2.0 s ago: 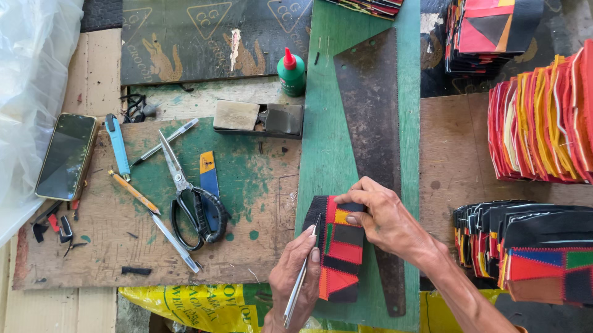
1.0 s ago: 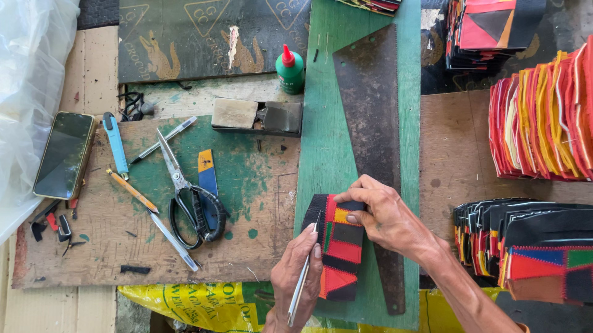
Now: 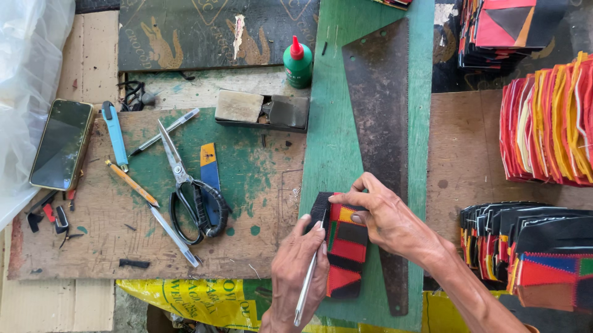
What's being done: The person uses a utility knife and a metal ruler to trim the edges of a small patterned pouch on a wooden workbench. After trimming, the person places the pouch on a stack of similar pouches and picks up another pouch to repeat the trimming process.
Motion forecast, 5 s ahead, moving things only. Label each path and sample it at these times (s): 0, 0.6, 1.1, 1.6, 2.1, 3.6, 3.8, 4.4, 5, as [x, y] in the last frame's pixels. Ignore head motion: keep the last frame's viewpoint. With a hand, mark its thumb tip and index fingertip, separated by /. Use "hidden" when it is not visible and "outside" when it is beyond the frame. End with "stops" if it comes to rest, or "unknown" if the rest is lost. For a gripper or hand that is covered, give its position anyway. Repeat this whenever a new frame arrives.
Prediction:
silver utility knife: [307, 280] [313, 281] [296, 282] [306, 281] [308, 282] [318, 280] [319, 270] [278, 248] [290, 223]
patchwork pouch with stripes and yellow patch: [338, 245] [338, 248] [337, 247] [340, 249] [341, 247] [343, 246] [342, 245] [339, 250] [350, 270]
left hand: [322, 247]/[320, 231] [324, 254]/[323, 238] [316, 250]/[312, 234] [321, 252]/[320, 235] [323, 253]/[321, 235] [328, 250]/[330, 234] [333, 246]/[330, 238] [281, 237]/[281, 224] [324, 237]/[317, 213]
right hand: [352, 217]/[332, 199] [351, 221]/[330, 202] [353, 221]/[331, 199] [354, 225]/[334, 200] [355, 223]/[335, 200] [355, 221]/[335, 199] [355, 220]/[335, 199] [347, 220]/[343, 177] [356, 241]/[355, 193]

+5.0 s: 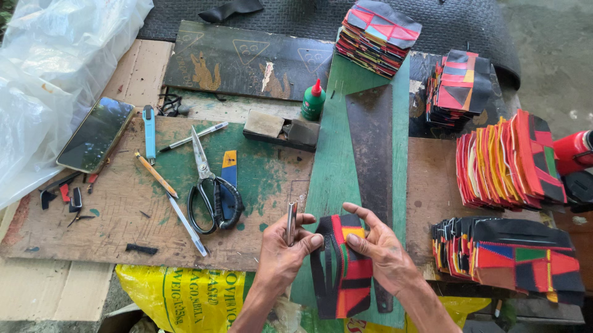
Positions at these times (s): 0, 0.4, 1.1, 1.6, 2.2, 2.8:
silver utility knife: [291, 225] [299, 233] [299, 244] [236, 217] [232, 216] [240, 225]
patchwork pouch with stripes and yellow patch: [342, 265] [348, 242] [369, 245] [520, 243] [504, 237] [511, 255]
left hand: [321, 237]/[314, 219] [330, 250]/[324, 224] [320, 257]/[308, 223] [261, 225]/[252, 213] [266, 220]/[257, 211] [263, 218]/[255, 211]
right hand: [350, 237]/[346, 207] [364, 220]/[368, 192] [394, 228]/[413, 198] [571, 247]/outside [492, 263]/[505, 184] [505, 168]/[507, 124]

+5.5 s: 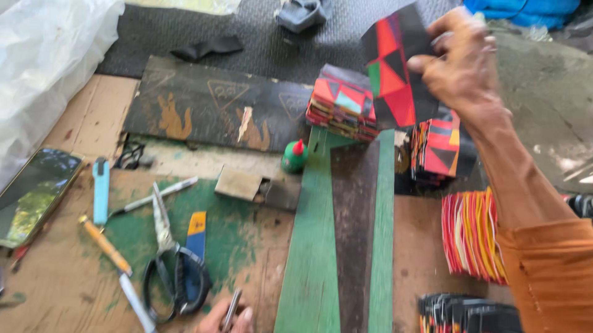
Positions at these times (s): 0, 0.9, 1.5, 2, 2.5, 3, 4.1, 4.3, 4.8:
silver utility knife: hidden [248, 304] [235, 309] outside outside outside outside outside outside
patchwork pouch with red triangles: [400, 67] [290, 316] [283, 316] stops
dark saw blade used as a ruler: [353, 222] [353, 222] [353, 222] [353, 222] [353, 222] [343, 245] [331, 243] stops
right hand: [406, 70]/[424, 45] outside/[309, 310] outside/[333, 310] outside outside outside/[366, 312] [310, 309]/[308, 277] [308, 317]/[307, 283] [308, 320]/[307, 282]

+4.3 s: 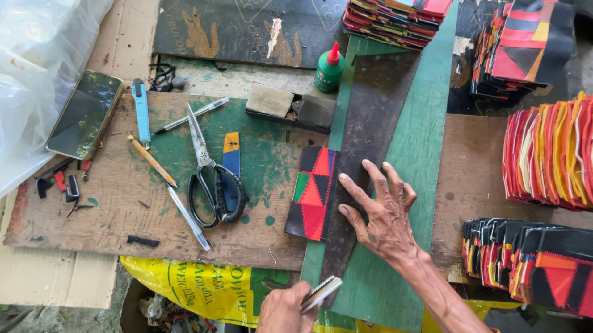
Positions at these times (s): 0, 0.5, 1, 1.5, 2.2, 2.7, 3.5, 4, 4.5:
silver utility knife: [317, 295] [324, 317] stops
left hand: [313, 302]/[309, 295] [327, 308]/[321, 273] stops

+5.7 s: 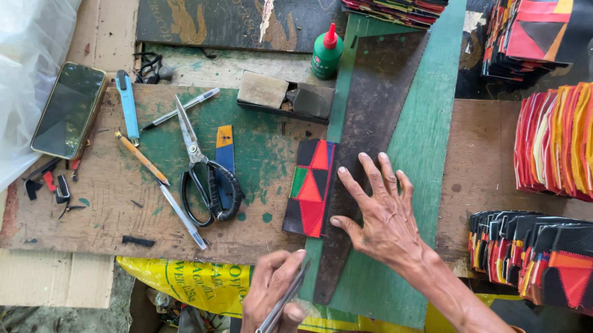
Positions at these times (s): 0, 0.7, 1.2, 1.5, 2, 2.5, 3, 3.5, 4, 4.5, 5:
silver utility knife: [284, 301] [296, 301] [299, 223] [305, 299] [286, 313] [288, 312] [304, 315] [287, 292] [301, 296] [308, 214] [312, 215]
left hand: [302, 296]/[298, 255] [305, 274]/[304, 262] [318, 199]/[319, 183] [308, 275]/[312, 257] [330, 300]/[317, 276] [330, 299]/[318, 275] [330, 297]/[319, 273] [307, 274]/[300, 260] [308, 280]/[305, 269] [326, 187]/[324, 177] [327, 188]/[323, 180]

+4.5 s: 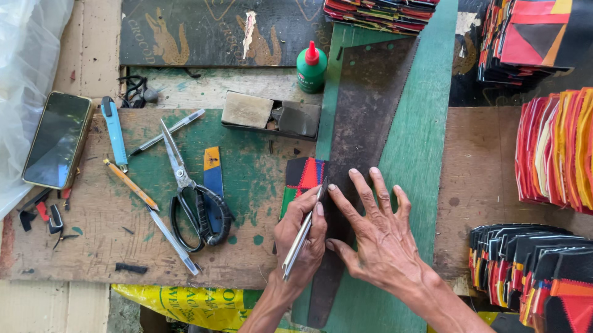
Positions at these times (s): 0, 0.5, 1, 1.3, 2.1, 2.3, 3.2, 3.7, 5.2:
silver utility knife: [301, 236] [305, 237] [308, 235] [309, 237] [303, 286] [304, 309] [299, 240] [302, 238] [304, 310]
left hand: [319, 206]/[316, 196] [321, 206]/[316, 199] [322, 203]/[317, 191] [325, 206]/[320, 192] [319, 248]/[317, 234] [318, 273]/[314, 260] [317, 211]/[315, 196] [319, 207]/[317, 193] [317, 272]/[315, 258]

